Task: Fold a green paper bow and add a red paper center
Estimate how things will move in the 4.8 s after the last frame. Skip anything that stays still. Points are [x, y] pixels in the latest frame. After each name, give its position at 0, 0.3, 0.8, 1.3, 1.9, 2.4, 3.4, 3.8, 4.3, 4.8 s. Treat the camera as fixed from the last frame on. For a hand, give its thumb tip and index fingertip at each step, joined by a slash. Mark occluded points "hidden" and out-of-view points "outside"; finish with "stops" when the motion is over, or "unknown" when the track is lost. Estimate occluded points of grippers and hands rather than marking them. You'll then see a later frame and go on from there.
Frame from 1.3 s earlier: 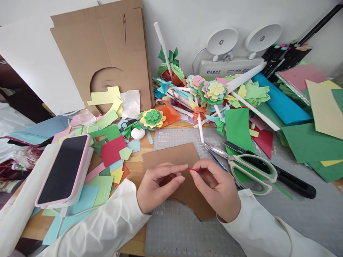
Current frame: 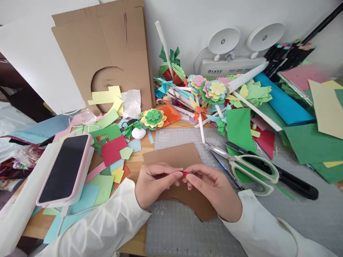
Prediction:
small red paper heart: [185, 174] [184, 174] [185, 181] [186, 177] [186, 180] [186, 185] stops
left hand: [182, 173]/[186, 173] [181, 171]/[182, 176] [184, 177]/[184, 182] [186, 177]/[185, 177] [185, 179]/[187, 177] [186, 179]/[183, 189] [185, 182]/[183, 191] [184, 185]/[182, 192] [184, 178]/[182, 193] [186, 182]/[183, 196]
right hand: [187, 176]/[184, 177] [187, 176]/[188, 178] [185, 179]/[189, 186] [188, 178]/[192, 185] [193, 178]/[192, 185] [193, 181]/[188, 180] [187, 182]/[189, 187] [184, 182]/[191, 188] [187, 178]/[186, 187] [186, 187]/[189, 189]

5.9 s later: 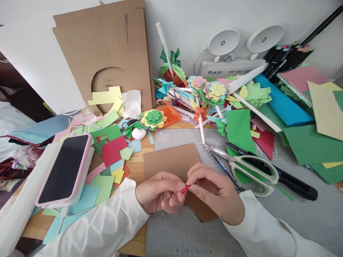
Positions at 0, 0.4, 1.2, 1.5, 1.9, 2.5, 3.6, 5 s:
small red paper heart: [185, 188] [186, 175] [183, 174] [184, 178] [186, 179] [187, 180] hidden [182, 181]
green paper bow: [130, 129] [130, 129] [130, 129] [130, 129] [130, 129] [128, 126] [179, 172] [176, 177]
left hand: [186, 185]/[179, 199] [185, 177]/[187, 171] [185, 173]/[185, 183] [182, 174]/[184, 181] [154, 231]/[165, 213] [129, 132]/[131, 127] [179, 169]/[179, 176] [181, 182]/[183, 178]
right hand: [190, 185]/[188, 188] [188, 171]/[193, 180] [185, 172]/[185, 177] [185, 172]/[185, 176] [187, 173]/[187, 175] [186, 174]/[188, 177] [192, 174]/[192, 178] [189, 179]/[186, 181]

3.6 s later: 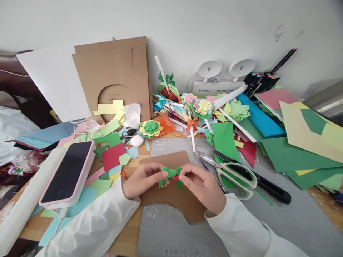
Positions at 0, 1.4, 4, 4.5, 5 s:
small red paper heart: hidden [173, 182] hidden [180, 169] [180, 169]
left hand: [170, 172]/[171, 179] [172, 184]/[174, 181] [166, 178]/[172, 170] [165, 182]/[170, 173] [166, 185]/[172, 175]

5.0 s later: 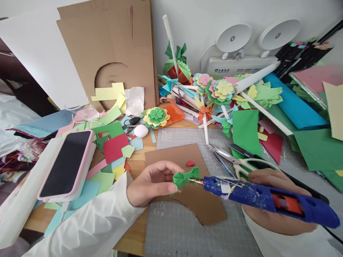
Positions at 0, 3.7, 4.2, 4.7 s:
small red paper heart: [191, 163] [191, 163] [197, 167] [206, 171]
green paper bow: [186, 177] [167, 158] [169, 159] [175, 162]
left hand: [179, 189]/[185, 175] [158, 155]/[159, 158] [159, 155]/[160, 158] [166, 164]/[170, 161]
right hand: [233, 186]/[251, 185] [282, 190]/[249, 181] [196, 163]/[192, 170] [209, 171]/[207, 170]

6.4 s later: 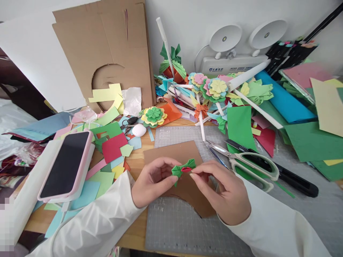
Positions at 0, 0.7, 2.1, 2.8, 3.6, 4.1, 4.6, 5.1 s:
small red paper heart: [186, 171] [185, 176] [183, 181] [187, 179] [189, 180] [192, 177] [209, 165] [219, 158]
green paper bow: [183, 169] [182, 173] [182, 179] [186, 179] [188, 180] [191, 177] [205, 166] [214, 160]
left hand: [180, 177]/[183, 167] [182, 177]/[179, 173] [182, 177]/[181, 177] [169, 166]/[178, 166] [167, 159]/[163, 175] [169, 162]/[168, 173] [168, 169]/[170, 164] [166, 173]/[168, 175]
right hand: [195, 174]/[192, 175] [192, 176]/[191, 180] [186, 178]/[188, 183] [191, 175]/[194, 181] [192, 177]/[197, 183] [196, 173]/[198, 178] [213, 162]/[212, 166] [222, 156]/[220, 161]

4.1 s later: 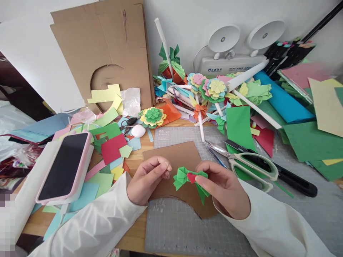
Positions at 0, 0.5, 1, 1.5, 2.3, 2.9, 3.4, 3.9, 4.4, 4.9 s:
small red paper heart: [191, 178] [208, 166] [218, 159] [212, 156] [211, 156] [208, 158] [207, 159] [193, 180] [183, 191] [182, 191]
green paper bow: [190, 178] [205, 167] [213, 160] [209, 159] [208, 159] [206, 160] [205, 161] [191, 180] [183, 187] [182, 188]
left hand: [168, 163]/[167, 174] [168, 170]/[170, 165] [165, 174]/[167, 176] [162, 176]/[172, 180] [161, 170]/[149, 183] [160, 169]/[153, 177] [164, 169]/[153, 181] [167, 174]/[174, 163] [182, 189]/[182, 187] [183, 189]/[182, 190]
right hand: [195, 175]/[198, 179] [212, 163]/[211, 167] [221, 157]/[219, 161] [216, 154]/[216, 160] [215, 154]/[215, 160] [212, 156]/[213, 162] [211, 158]/[211, 164] [196, 177]/[198, 181] [187, 189]/[191, 194] [185, 187]/[192, 196]

